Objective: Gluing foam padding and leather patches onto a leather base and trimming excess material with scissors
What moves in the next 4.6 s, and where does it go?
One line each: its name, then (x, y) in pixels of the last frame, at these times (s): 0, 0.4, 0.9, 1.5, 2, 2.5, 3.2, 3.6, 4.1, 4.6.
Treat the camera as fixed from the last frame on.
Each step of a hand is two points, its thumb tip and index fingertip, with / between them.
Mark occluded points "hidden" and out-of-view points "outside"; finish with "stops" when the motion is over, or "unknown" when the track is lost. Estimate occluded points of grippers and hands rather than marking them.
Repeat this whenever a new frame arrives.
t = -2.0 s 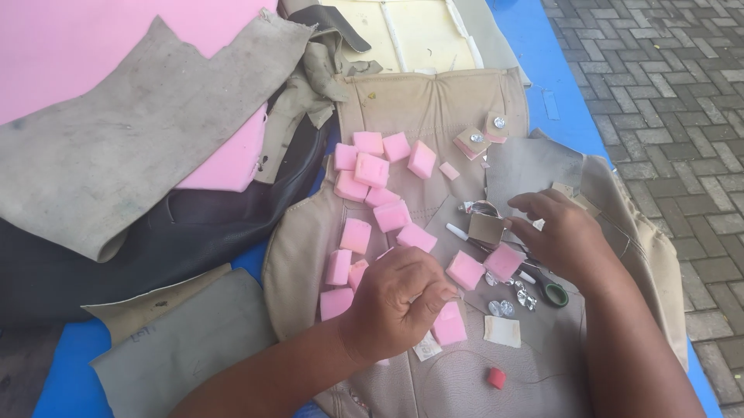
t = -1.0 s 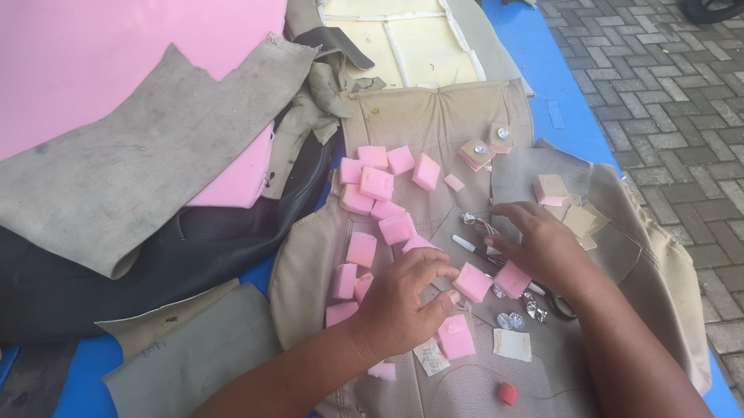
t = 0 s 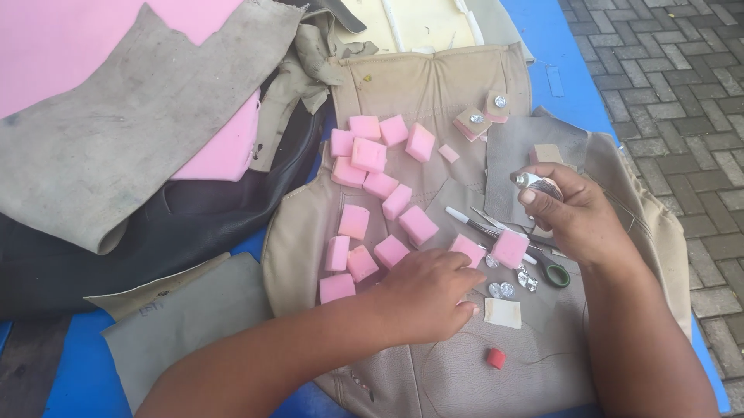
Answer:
crumpled glue tube: (537, 185) (553, 177) (485, 244) (466, 268) (464, 278) (467, 291) (469, 276) (484, 282) (479, 283) (473, 300)
pink foam block: (509, 248) (528, 240) (443, 264) (427, 267) (430, 273) (433, 276) (430, 265) (431, 261) (432, 271) (430, 270)
left hand: (470, 300)/(479, 279) (512, 248)/(516, 233) (446, 264)/(451, 249) (442, 277)/(439, 244) (440, 279)/(442, 239) (439, 281)/(444, 245) (429, 267)/(433, 234) (433, 274)/(433, 229) (441, 288)/(438, 239) (439, 282)/(436, 239)
right hand: (522, 194)/(519, 182) (564, 174)/(555, 168) (481, 249)/(477, 238) (476, 262)/(468, 255) (468, 269)/(469, 263) (468, 278)/(468, 274) (464, 269)/(469, 262) (474, 280)/(479, 274) (472, 280)/(474, 273) (466, 293)/(467, 287)

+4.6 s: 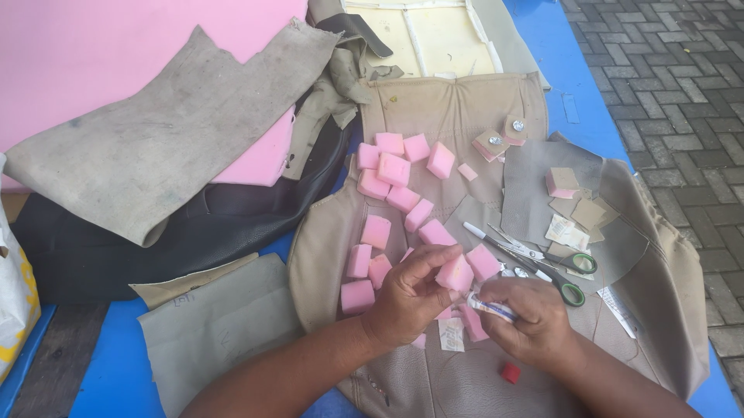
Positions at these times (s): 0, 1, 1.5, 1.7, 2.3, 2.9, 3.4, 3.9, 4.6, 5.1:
crumpled glue tube: (492, 309) (505, 274) (498, 212) stops
pink foam block: (455, 275) (454, 278) (457, 275) (455, 280) (455, 279) (448, 274) (455, 275) (456, 279) (497, 331) (504, 359)
pink foam block: (475, 323) (475, 323) (475, 323) (475, 323) (500, 325) (493, 334) (493, 334) (493, 334) (493, 334) (515, 347)
small tan leather patch with white backing: (517, 331) (517, 331) (517, 331) (517, 331) (517, 331) (517, 331) (517, 331) (527, 320) (524, 307) (524, 307)
left hand: (459, 291)/(458, 250) (458, 294)/(455, 249) (457, 285)/(452, 258) (451, 284)/(451, 258) (453, 283)/(452, 261) (449, 285)/(450, 261) (452, 283)/(452, 260) (454, 286)/(455, 261) (487, 339)/(504, 320) (504, 376)/(496, 357)
right hand: (484, 304)/(485, 298) (498, 270)/(502, 265) (508, 236)/(504, 211) (511, 289)/(505, 272) (522, 338)/(504, 310) (535, 320)/(529, 310) (524, 346)/(526, 341) (529, 339)/(524, 301) (530, 293)/(529, 292) (553, 278)/(548, 277)

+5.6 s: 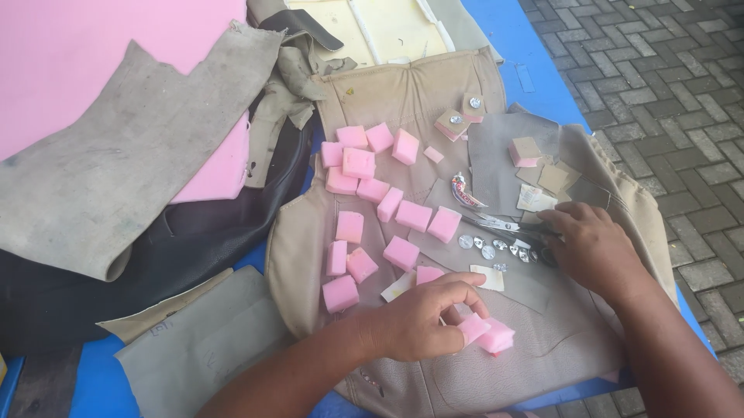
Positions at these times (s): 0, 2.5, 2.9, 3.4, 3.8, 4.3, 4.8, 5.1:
pink foam block: (472, 329) (464, 314) (430, 250) (436, 252) (441, 251) (442, 264) (433, 234) (438, 243)
pink foam block: (495, 337) (494, 330) (454, 241) (460, 236) (458, 225) (471, 264) (462, 248) (462, 248)
scissors with green and black handles: (520, 229) hidden (506, 187) stops
shiny metal button: (488, 252) (488, 252) (488, 252) (496, 242) (502, 233) hidden hidden hidden
left hand: (461, 337)/(480, 324) (448, 317)/(476, 300) (428, 253)/(437, 232) (431, 256)/(450, 230) (433, 261)/(449, 229) (432, 271)/(459, 240) (424, 240)/(436, 210) (423, 250)/(442, 215)
right hand: (548, 241)/(539, 217) outside (549, 194)/(553, 175) (475, 241)/(470, 233) (510, 235)/(499, 229) (470, 272)/(455, 247) (488, 274)/(474, 250) (487, 294)/(479, 265)

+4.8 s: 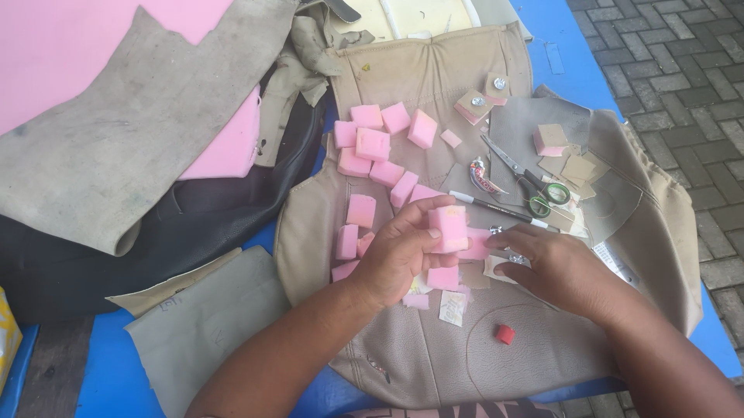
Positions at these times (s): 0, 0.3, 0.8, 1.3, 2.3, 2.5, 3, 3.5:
pink foam block: (448, 229) (452, 238) (458, 237) (447, 254) (473, 246) (474, 249) (475, 252) (469, 240)
small tan leather patch with white backing: (500, 268) (500, 269) (517, 252) (507, 238) (485, 256) (483, 257) (478, 260) (470, 245)
left hand: (438, 235)/(452, 203) (437, 245)/(458, 209) (452, 245)/(461, 211) (429, 255)/(457, 233) (458, 258)/(468, 224) (460, 259)/(471, 226) (472, 261)/(475, 230) (472, 260)/(460, 214)
right hand: (503, 271)/(489, 246) (499, 291)/(493, 261) (536, 252)/(528, 250) (521, 232)/(520, 227) (494, 248)/(493, 239) (491, 250)/(494, 242) (488, 253)/(495, 237) (461, 259)/(465, 231)

